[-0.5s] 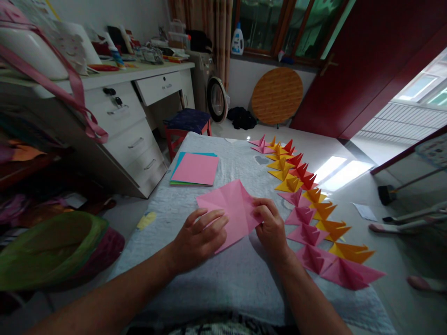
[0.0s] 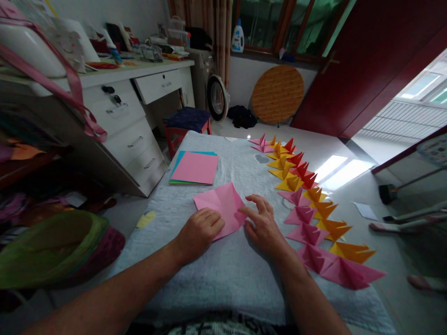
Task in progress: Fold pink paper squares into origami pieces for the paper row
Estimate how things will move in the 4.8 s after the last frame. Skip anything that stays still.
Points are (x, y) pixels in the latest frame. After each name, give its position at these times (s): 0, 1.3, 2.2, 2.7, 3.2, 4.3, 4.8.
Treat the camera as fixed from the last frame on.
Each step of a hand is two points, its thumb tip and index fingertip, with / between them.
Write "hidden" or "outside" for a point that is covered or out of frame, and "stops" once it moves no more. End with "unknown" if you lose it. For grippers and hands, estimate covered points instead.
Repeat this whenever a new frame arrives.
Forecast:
left hand: (217, 226)/(220, 230) (212, 212)/(208, 218) (211, 207)/(207, 215) (211, 208)/(207, 215) (210, 208)/(206, 214) (233, 249)/(232, 218) (232, 248)/(233, 220)
right hand: (251, 222)/(237, 212) (248, 217)/(247, 220) stops

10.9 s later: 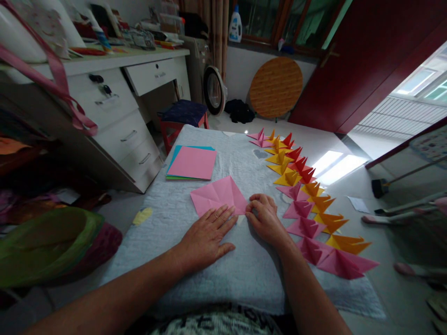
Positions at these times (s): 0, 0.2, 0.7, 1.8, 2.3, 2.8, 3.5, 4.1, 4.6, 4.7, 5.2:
left hand: (232, 246)/(238, 219) (232, 246)/(238, 217) (233, 246)/(239, 216) (233, 247)/(238, 216) (233, 246)/(238, 217) (232, 246)/(238, 217) (233, 247)/(236, 214) (210, 247)/(209, 219) (203, 245)/(201, 222) (204, 245)/(200, 222) (201, 201)/(201, 191)
right hand: (249, 212)/(247, 213) (248, 213)/(245, 213) (246, 211)/(245, 214) (247, 208)/(247, 211) (258, 204)/(253, 201) (246, 211)/(243, 195) (240, 213)/(229, 206) (225, 225)/(219, 218) (229, 224)/(228, 221) (237, 217)/(235, 220) (240, 214)/(244, 206)

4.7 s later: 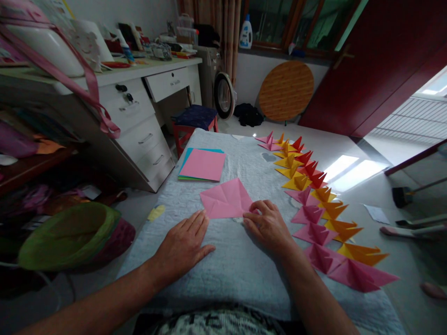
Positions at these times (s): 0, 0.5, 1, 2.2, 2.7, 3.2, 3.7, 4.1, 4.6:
creased pink paper square: (226, 199) (230, 200) (236, 200) (236, 196) stops
left hand: (212, 245)/(209, 222) (210, 201)/(210, 192) (221, 200)/(226, 186) (227, 219)/(244, 208) (231, 215)/(237, 216) (234, 218)/(236, 219) (234, 217)/(233, 220) (229, 218)/(231, 221) (237, 213)/(229, 221)
right hand: (245, 219)/(243, 221) (248, 216)/(252, 208) (263, 202)/(265, 194) (249, 214)/(246, 210) (256, 212)/(244, 203) (255, 219)/(248, 199) (254, 224)/(251, 201) (256, 214)/(250, 208) (259, 210)/(254, 209)

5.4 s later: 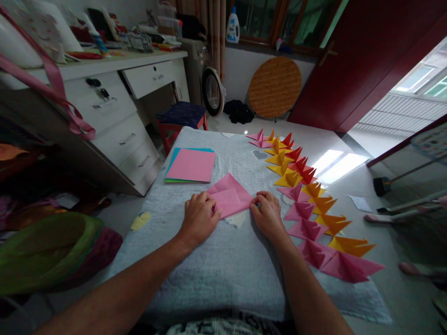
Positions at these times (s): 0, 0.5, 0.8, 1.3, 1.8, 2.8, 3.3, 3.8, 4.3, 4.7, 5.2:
left hand: (218, 209)/(215, 212) (216, 206)/(213, 211) (216, 206)/(212, 211) (216, 205)/(213, 209) (215, 205)/(213, 204) (238, 236)/(238, 212) (243, 240)/(241, 214) (246, 240)/(244, 212) stops
right hand: (253, 204)/(251, 205) (253, 204)/(252, 206) (253, 204)/(252, 206) (253, 204)/(252, 206) (253, 204)/(252, 206) (253, 203)/(252, 206) (254, 203)/(252, 206) (259, 202)/(257, 204) (264, 205)/(259, 200) (258, 203)/(257, 200) (265, 203)/(259, 201)

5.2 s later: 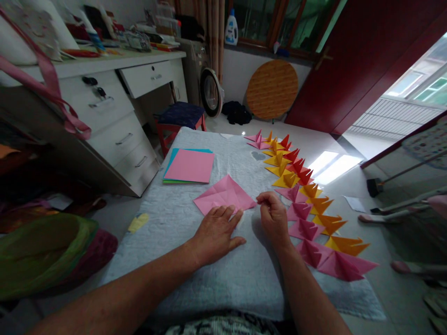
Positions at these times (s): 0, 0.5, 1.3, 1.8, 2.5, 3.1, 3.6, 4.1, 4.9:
left hand: (245, 240)/(242, 212) (242, 241)/(235, 214) (222, 252)/(216, 228) (218, 250)/(213, 226) (213, 242)/(213, 231) (212, 203)/(217, 197) (210, 203)/(214, 196) (202, 218)/(217, 190) (217, 218)/(217, 221)
right hand: (264, 204)/(258, 202) (245, 214)/(237, 215) (223, 232)/(216, 225) (245, 216)/(238, 214) (258, 204)/(253, 200) (245, 209)/(239, 215) (241, 220)/(233, 212) (243, 214)/(234, 209) (244, 215)/(240, 215)

